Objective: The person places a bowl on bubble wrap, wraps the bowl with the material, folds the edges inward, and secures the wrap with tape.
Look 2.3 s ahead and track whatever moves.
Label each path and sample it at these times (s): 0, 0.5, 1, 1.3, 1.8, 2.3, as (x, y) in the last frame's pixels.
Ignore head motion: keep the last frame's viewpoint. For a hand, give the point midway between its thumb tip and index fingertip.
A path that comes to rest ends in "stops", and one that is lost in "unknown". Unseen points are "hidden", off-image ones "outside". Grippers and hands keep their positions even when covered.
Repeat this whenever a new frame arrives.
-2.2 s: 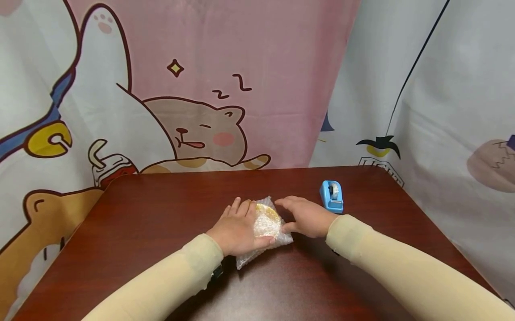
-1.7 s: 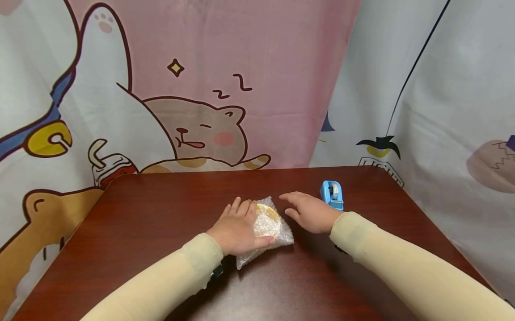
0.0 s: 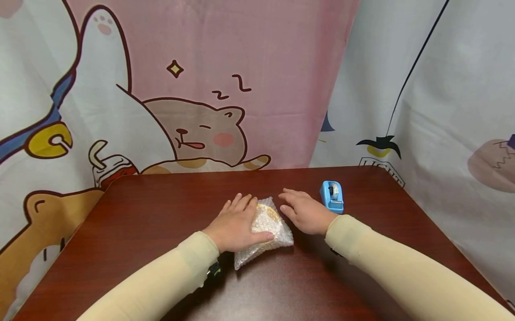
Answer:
right hand: (285, 204) (276, 214) (274, 211) (277, 206) (279, 201) (280, 198)

